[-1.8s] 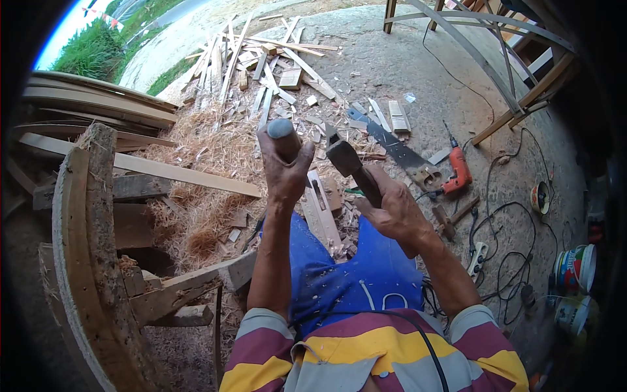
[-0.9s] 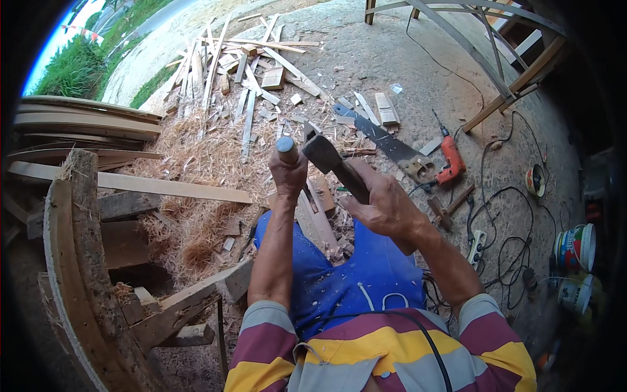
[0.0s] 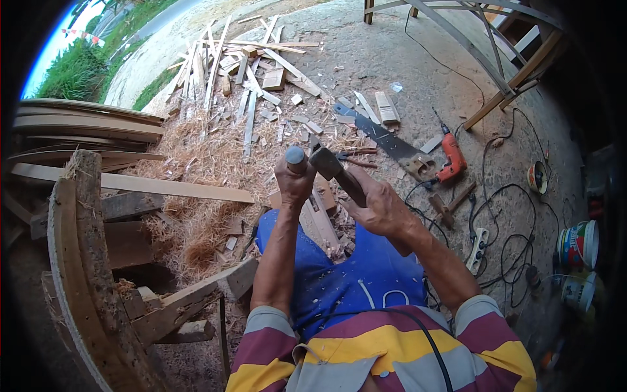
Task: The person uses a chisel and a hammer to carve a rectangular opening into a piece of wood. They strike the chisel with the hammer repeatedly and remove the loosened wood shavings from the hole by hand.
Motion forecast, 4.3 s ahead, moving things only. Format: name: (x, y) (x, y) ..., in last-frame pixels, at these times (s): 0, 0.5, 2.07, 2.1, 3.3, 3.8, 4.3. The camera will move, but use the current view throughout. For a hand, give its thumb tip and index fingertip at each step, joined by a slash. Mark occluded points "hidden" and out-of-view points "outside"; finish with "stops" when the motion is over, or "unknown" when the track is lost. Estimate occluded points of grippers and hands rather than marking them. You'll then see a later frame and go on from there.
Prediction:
hatchet with wooden handle, used as a hammer: (345, 180) (307, 165) (316, 133) (326, 126) (386, 215) stops
wide chisel with smooth wooden handle: (296, 165) hidden (288, 182) (291, 182) (277, 121) (256, 170) (256, 170)
left hand: (310, 161)/(307, 162) (314, 172)/(311, 169) (306, 173)/(300, 174) (308, 173)/(302, 175) (287, 129)/(275, 114) (262, 180)/(256, 167) (251, 202)/(241, 195)
right hand: (346, 204)/(345, 171) (339, 181)/(330, 152) (331, 170)/(325, 121) (333, 175)/(324, 134) (388, 227)/(394, 214) (383, 231)/(390, 217) (381, 228)/(392, 218)

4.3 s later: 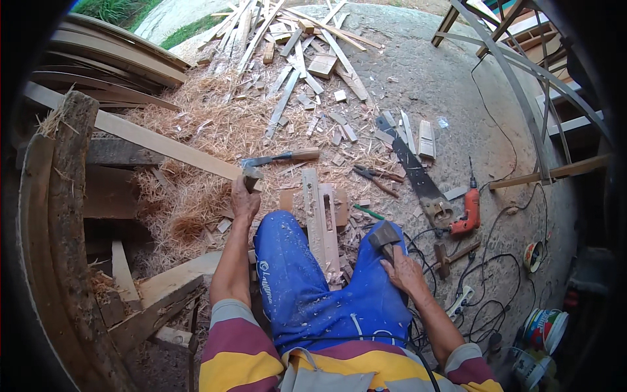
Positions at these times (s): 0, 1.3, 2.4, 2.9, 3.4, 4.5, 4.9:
hatchet with wooden handle, used as a hammer: (389, 251) (390, 249) (400, 249) (399, 251) (398, 250) (379, 151) (351, 136)
narrow chisel with mushroomed handle: (251, 180) (310, 170) (323, 181) (321, 163) (326, 167) (321, 162) (324, 172)
left hand: (259, 188)/(250, 177) (339, 157)/(327, 163) (350, 168)/(337, 178) (340, 135)/(333, 145) (343, 141)/(336, 150) (334, 137)/(329, 144) (335, 128)/(332, 134)
right hand: (385, 262)/(398, 255) (386, 260)/(398, 248) (392, 260)/(402, 249) (393, 259)/(403, 246) (392, 257)/(402, 245) (372, 170)/(378, 151) (376, 155)/(369, 139)

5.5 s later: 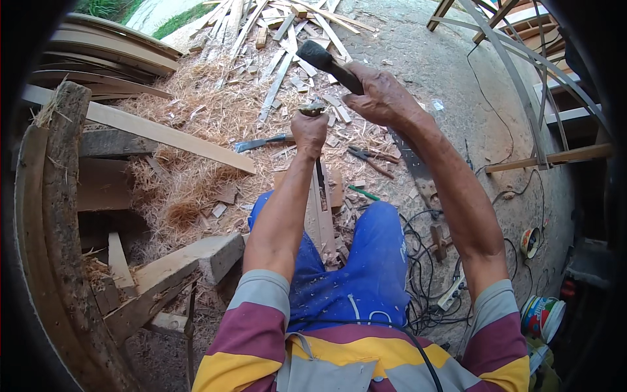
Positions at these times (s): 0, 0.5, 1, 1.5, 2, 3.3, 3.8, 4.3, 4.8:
hatchet with wooden handle, used as a hammer: (341, 74) (339, 82) (346, 73) (330, 84) (326, 110) (370, 134) (393, 195) (391, 214) (390, 221)
narrow chisel with mushroomed handle: (315, 149) (316, 150) (319, 144) (317, 151) (314, 155) (322, 173) (334, 223) (306, 157) (334, 224)
left hand: (324, 116)/(323, 116) (323, 118)/(321, 121) (335, 128)/(332, 126) (328, 120)/(326, 120) (333, 129)/(329, 131) (340, 157)/(327, 155) (360, 222)/(349, 227) (325, 130)/(316, 140) (359, 215)/(348, 219)
right hand: (347, 98)/(347, 81) (360, 101)/(355, 91) (342, 94)/(345, 75) (352, 99)/(347, 90) (355, 126)/(347, 121) (367, 160)/(367, 134) (384, 212)/(390, 191) (379, 230)/(384, 216) (376, 238)/(382, 217)

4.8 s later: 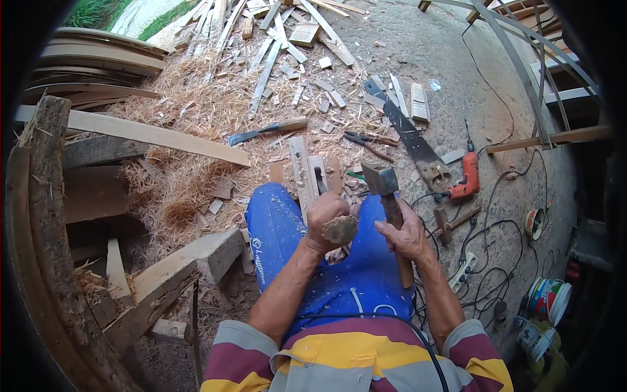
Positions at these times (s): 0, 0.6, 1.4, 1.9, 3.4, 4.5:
hatchet with wooden handle, used as a hammer: (391, 206) (395, 209) (365, 151) (324, 57) (329, 51) (328, 45)
narrow chisel with mushroomed handle: (331, 214) (335, 235) (310, 141) (310, 143) (310, 146) (315, 153)
left hand: (357, 202)/(346, 207) (360, 219)/(348, 226) (323, 104)/(320, 106) (318, 107)/(318, 107) (320, 110)/(320, 109) (323, 115)/(320, 114)
right hand: (377, 226)/(382, 203) (382, 228)/(386, 205) (357, 168)/(362, 139) (344, 78)/(340, 67) (343, 72)/(339, 57) (342, 73)/(338, 61)

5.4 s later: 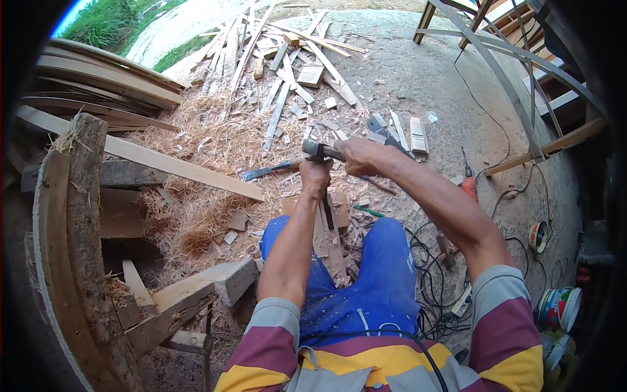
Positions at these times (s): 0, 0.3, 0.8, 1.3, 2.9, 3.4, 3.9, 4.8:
hatchet with wooden handle, used as a hammer: (331, 152) (382, 181) (367, 285) (397, 178) (365, 241) (347, 216) (344, 275) (414, 263)
narrow chisel with mushroomed handle: (323, 194) (323, 201) (244, 105) (310, 223) (327, 220) (329, 218) (324, 246) (346, 272)
left hand: (332, 163)/(330, 168) (340, 183)/(334, 192) (289, 71)/(273, 99) (335, 211)/(323, 217) (353, 205)/(347, 200) (350, 217)/(352, 204) (359, 277)/(363, 265) (352, 280)/(357, 276)
right hand: (355, 153)/(348, 143) (385, 203)/(384, 182) (383, 280)/(378, 277) (389, 194)/(398, 177) (382, 258)/(381, 229) (354, 239)/(358, 212) (340, 292)/(348, 273) (391, 281)/(401, 267)

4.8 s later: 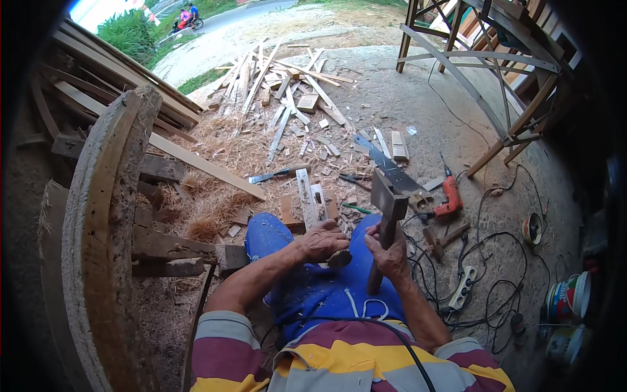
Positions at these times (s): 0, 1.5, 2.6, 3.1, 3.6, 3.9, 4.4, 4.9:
hatchet with wooden handle, used as a hammer: (388, 220) (381, 224) (390, 230) (378, 232) (376, 226) (361, 186) (325, 147) (341, 160)
narrow chisel with mushroomed handle: (333, 247) (312, 179) (270, 147) (301, 159) (314, 174) (312, 174) (312, 183) (315, 179)
left hand: (340, 255)/(343, 250) (322, 158)/(317, 159) (294, 129)/(286, 132) (312, 140)/(310, 147) (327, 154)/(324, 160) (324, 153)/(320, 160) (324, 158)/(319, 152) (324, 158)/(323, 158)
right hand: (369, 239)/(377, 227) (368, 238)/(375, 226) (380, 242)/(386, 231) (376, 244)/(382, 231) (373, 238)/(380, 225) (359, 202)/(363, 185) (340, 155)/(331, 140) (344, 174)/(344, 158)

